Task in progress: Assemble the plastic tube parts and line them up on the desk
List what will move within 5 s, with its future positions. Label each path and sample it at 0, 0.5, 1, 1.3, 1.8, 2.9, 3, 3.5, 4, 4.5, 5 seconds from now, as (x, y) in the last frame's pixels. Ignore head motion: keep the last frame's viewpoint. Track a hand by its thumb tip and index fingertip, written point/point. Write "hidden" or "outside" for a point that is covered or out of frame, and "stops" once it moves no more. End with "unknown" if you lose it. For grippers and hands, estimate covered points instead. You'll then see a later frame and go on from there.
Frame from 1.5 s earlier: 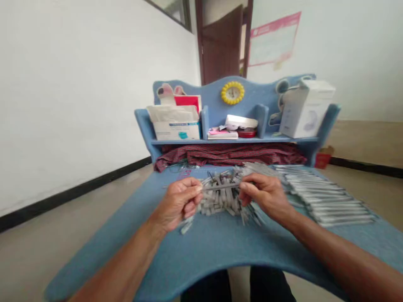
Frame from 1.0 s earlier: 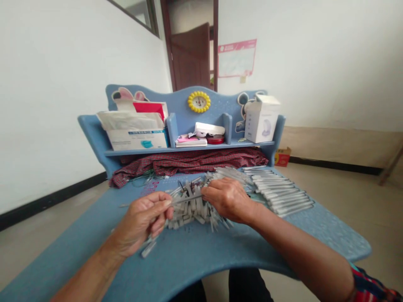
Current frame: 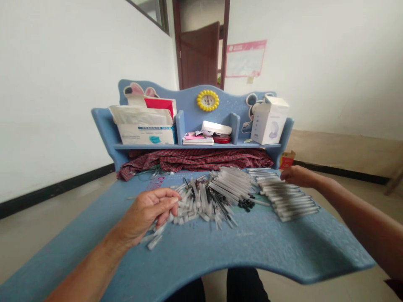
translucent pen barrel: hidden hidden hidden (217, 191) (194, 203) hidden hidden hidden hidden (192, 213) (195, 205)
thin black pen refill: hidden hidden hidden hidden hidden hidden hidden hidden (232, 209) (223, 209) (214, 196)
left hand: (178, 200)/(179, 201) (178, 200)/(179, 202) (177, 203)/(178, 205) (179, 203)/(181, 197) (186, 210)/(193, 206) (181, 208)/(187, 207) (181, 209)/(187, 207) (181, 210)/(186, 209) (181, 212)/(188, 211) (186, 218)/(192, 217) (189, 215)/(193, 210)
right hand: (289, 180)/(283, 183) (241, 197)/(242, 196) (235, 201)/(239, 200) (227, 200)/(230, 203) (201, 201)/(205, 200) (240, 220)/(241, 226) (237, 223)/(241, 226) (245, 213)/(246, 221) (247, 212)/(251, 221) (243, 209)/(247, 217) (226, 203)/(220, 204)

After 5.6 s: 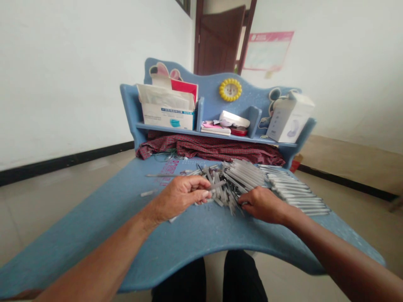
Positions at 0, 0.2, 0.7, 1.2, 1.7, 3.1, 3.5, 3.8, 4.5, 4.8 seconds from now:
translucent pen barrel: (214, 186) (214, 187) (218, 191) (218, 193) (218, 197) (217, 196) (216, 195) (211, 186) (204, 200) (200, 201)
left hand: (209, 194)/(211, 191) (209, 194)/(212, 192) (210, 200)/(213, 198) (209, 201)/(213, 200) (210, 205)/(210, 204) (209, 205)/(211, 204) (208, 203)/(211, 203) (206, 195)/(207, 191) (187, 219)/(177, 223) (173, 224)/(167, 229)
right hand: (246, 206)/(245, 211) (245, 206)/(244, 208) (235, 193)/(231, 190) (228, 192)/(225, 190) (228, 199)/(226, 201) (225, 196)/(230, 204) (222, 194)/(233, 206) (213, 186)/(216, 187) (217, 187)/(219, 195) (216, 187)/(218, 195)

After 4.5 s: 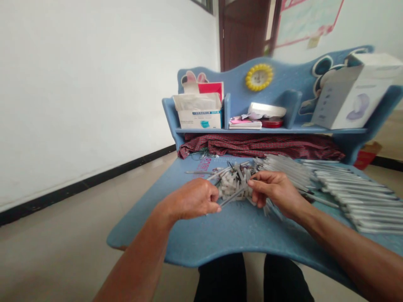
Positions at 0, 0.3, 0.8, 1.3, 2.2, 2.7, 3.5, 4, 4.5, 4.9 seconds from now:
translucent pen barrel: (235, 195) (231, 195) (234, 191) (236, 190) (227, 191) (258, 181) (385, 219) hidden hidden hidden
left hand: (219, 211)/(211, 213) (208, 213)/(203, 217) (215, 209)/(213, 216) (223, 203)/(220, 199) (219, 199)/(213, 199) (221, 203)/(222, 202) (228, 212)/(228, 213) (232, 210)/(231, 210) (240, 166)/(241, 170) (237, 167)/(239, 166)
right hand: (247, 183)/(250, 190) (246, 183)/(249, 190) (252, 176)/(255, 184) (258, 177)/(258, 178) (249, 180)/(249, 182) (276, 170)/(274, 168) (389, 186)/(391, 179) (345, 193)/(344, 193) (289, 190)/(287, 190) (284, 186)/(284, 190)

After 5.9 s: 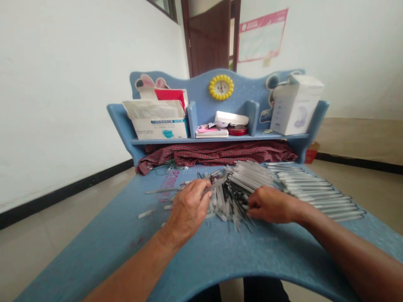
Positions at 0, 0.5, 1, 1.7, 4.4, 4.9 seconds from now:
translucent pen barrel: hidden hidden hidden (225, 195) (237, 212) (233, 202)
left hand: (208, 193)/(212, 190) (205, 192)/(211, 185) (202, 191)/(209, 185) (215, 198)/(222, 194) (227, 213)/(232, 213) (225, 208)/(231, 207)
right hand: (252, 212)/(257, 217) (261, 210)/(263, 217) (259, 213)/(265, 218) (249, 200)/(256, 206) (257, 219)/(262, 221) (247, 203)/(247, 210)

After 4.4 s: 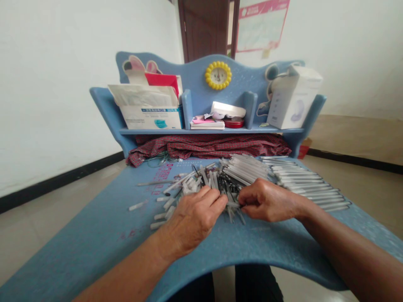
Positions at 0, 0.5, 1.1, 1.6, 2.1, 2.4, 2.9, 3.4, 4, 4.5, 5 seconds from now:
translucent pen barrel: (231, 204) (227, 194) (227, 197) (228, 200) (228, 201) (228, 201) (227, 198) stops
right hand: (250, 211)/(256, 213) (242, 195)/(241, 202) (240, 200)/(239, 203) (237, 201)/(250, 212) (239, 204)/(239, 202) (236, 202)/(243, 206) (236, 198)/(240, 201) (235, 199)/(238, 200) (235, 198)/(238, 201) (235, 196)/(242, 203) (231, 196)/(242, 206)

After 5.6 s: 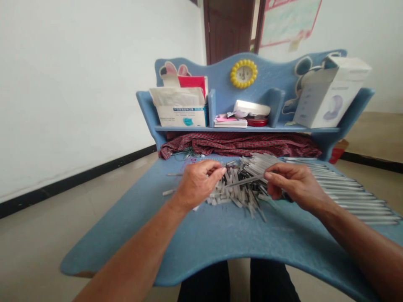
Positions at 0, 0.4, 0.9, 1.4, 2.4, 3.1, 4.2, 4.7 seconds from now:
translucent pen barrel: (246, 181) (246, 182) (243, 186) (245, 180) (249, 175) (252, 166) (348, 181) (339, 184)
left hand: (225, 174)/(224, 175) (213, 195)/(214, 195) (212, 197)/(213, 199) (220, 191)/(220, 191) (227, 180)/(223, 181) (229, 172)/(227, 174) (236, 182)/(233, 187) (229, 176)/(225, 183)
right hand: (262, 177)/(266, 186) (263, 176)/(269, 187) (260, 180)/(265, 190) (265, 174)/(269, 184) (267, 172)/(267, 181) (262, 166)/(260, 159) (356, 183)/(349, 186) unknown

